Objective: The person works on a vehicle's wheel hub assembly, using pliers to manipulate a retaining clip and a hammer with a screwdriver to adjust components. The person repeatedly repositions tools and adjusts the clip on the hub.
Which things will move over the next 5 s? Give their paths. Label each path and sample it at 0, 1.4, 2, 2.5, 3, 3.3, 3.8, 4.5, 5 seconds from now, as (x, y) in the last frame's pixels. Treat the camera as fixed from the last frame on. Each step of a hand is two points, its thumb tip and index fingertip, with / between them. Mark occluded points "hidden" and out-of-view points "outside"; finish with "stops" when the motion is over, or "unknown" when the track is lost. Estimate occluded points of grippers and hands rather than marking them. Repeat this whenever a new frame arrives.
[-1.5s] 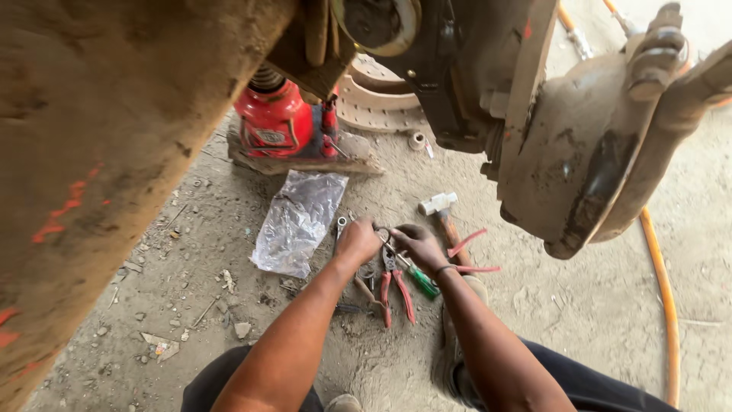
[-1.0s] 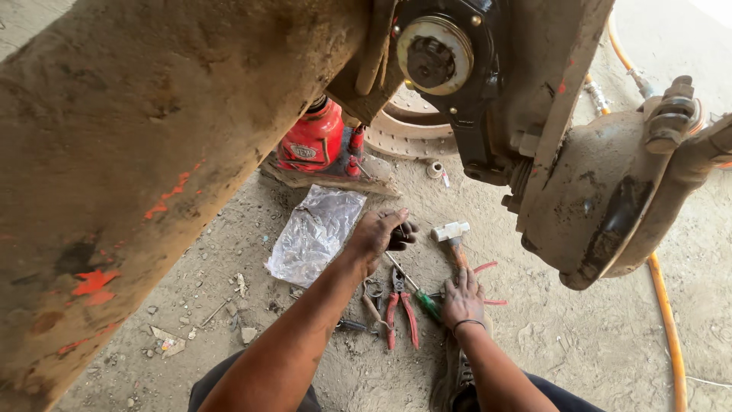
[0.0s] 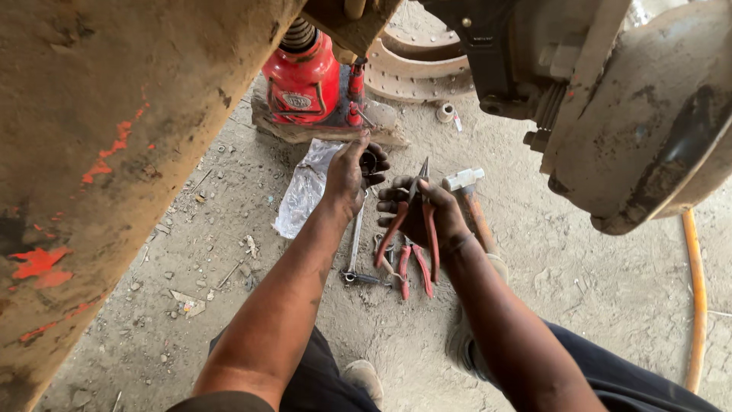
red-handled circlip pliers: (413, 208) (380, 220) (380, 218) (374, 218) (380, 217) (385, 214) stops
small dark retaining clip: (368, 162) (369, 155) (369, 153) (355, 141) (376, 149) (378, 149) (379, 149) (382, 151) (386, 150)
left hand: (360, 133)/(375, 150) (359, 124)/(377, 145) (363, 126)/(379, 146) (351, 131)/(359, 136) (373, 141)/(383, 144) (375, 142)/(385, 144) (377, 141)/(386, 143) (383, 143)/(392, 146) (384, 143)/(393, 146)
right hand: (418, 188)/(401, 194) (383, 242)/(357, 223) (383, 240)/(360, 222) (378, 244)/(352, 221) (383, 241)/(356, 218) (388, 237)/(365, 216) (390, 237)/(367, 216) (389, 232)/(368, 216) (392, 228)/(370, 216)

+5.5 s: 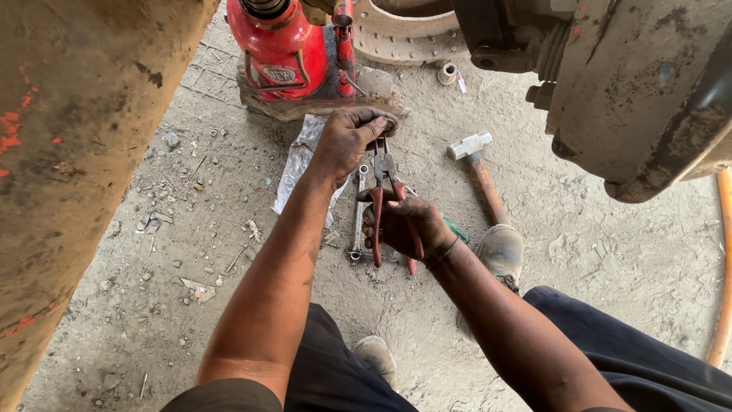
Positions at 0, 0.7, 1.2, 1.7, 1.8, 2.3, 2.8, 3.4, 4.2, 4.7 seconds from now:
red-handled circlip pliers: (388, 189) (382, 194) (372, 177) (411, 203) (416, 216) (404, 223) stops
small dark retaining clip: (384, 125) (392, 128) (394, 82) hidden hidden hidden hidden hidden hidden hidden
left hand: (385, 121)/(395, 123) (393, 126)/(403, 128) (387, 83)/(386, 67) (345, 45)/(308, 1) (346, 49)/(312, 2) (379, 44)/(361, 15) (400, 80)/(394, 56) outside outside outside
right hand: (392, 205)/(361, 196) (372, 201)/(363, 201) (352, 190)/(343, 192) (399, 210)/(402, 214) (413, 224)/(419, 222) (377, 209)/(379, 182) outside outside outside outside

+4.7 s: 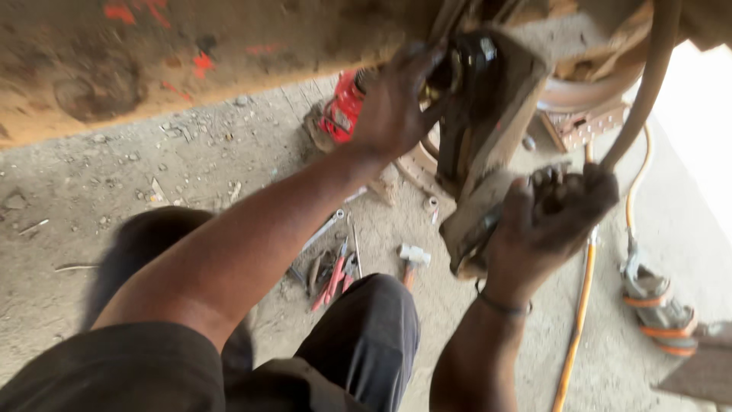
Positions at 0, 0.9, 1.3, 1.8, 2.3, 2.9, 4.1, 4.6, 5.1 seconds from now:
right hand: (528, 188)/(589, 171) (537, 200)/(597, 179) (555, 198)/(593, 177) (583, 160)/(613, 145) (563, 153)/(604, 149) (565, 155)/(612, 151) (575, 149)/(631, 143) (576, 148)/(638, 141) (578, 148)/(645, 137)

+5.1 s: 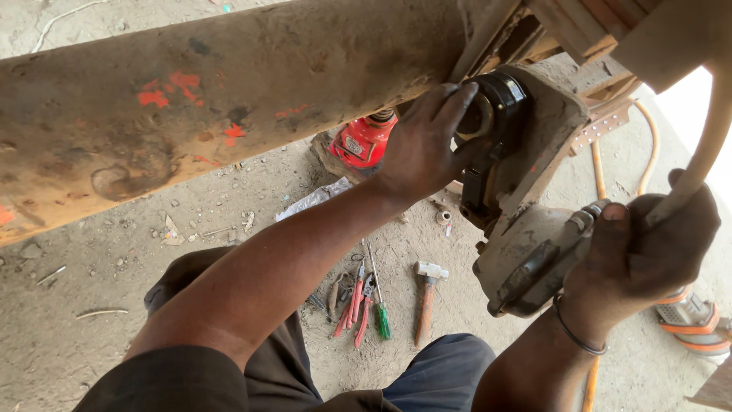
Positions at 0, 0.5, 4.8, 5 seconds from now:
left hand: (485, 139)/(470, 84) (482, 142)/(476, 83) (445, 117)/(486, 86) (450, 142)/(472, 92)

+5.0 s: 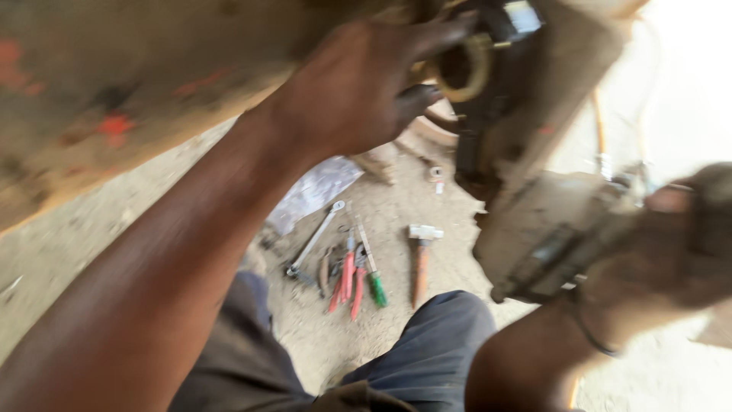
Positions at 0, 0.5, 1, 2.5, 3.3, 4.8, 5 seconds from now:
left hand: (434, 95)/(459, 20) (454, 87)/(452, 17) (461, 100)/(454, 11) stops
right hand: (650, 209)/(710, 188) (651, 181)/outside (651, 178)/outside (651, 179)/outside (657, 178)/outside (650, 176)/(731, 145) (650, 175)/outside

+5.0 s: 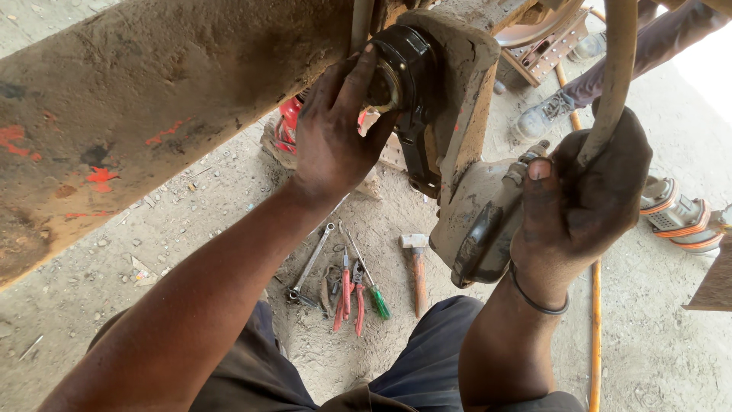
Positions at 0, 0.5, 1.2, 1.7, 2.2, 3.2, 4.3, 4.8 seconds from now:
red-handled circlip pliers: (345, 278) (345, 278) (345, 278) (333, 274) (354, 262) (151, 136) outside outside
left hand: (395, 111)/(369, 43) (395, 112)/(372, 41) (344, 261)/(331, 254) (357, 275)/(349, 283) (381, 277)/(374, 267) (328, 199)/(339, 185) (321, 120)/(353, 127) (320, 123)/(349, 132)
right hand: (542, 149)/(606, 112) (544, 152)/(608, 109) (511, 198)/(546, 166) (513, 214)/(543, 189) (534, 209)/(576, 192) (318, 208)/(282, 192) (280, 235)/(268, 222) (283, 237)/(267, 225)

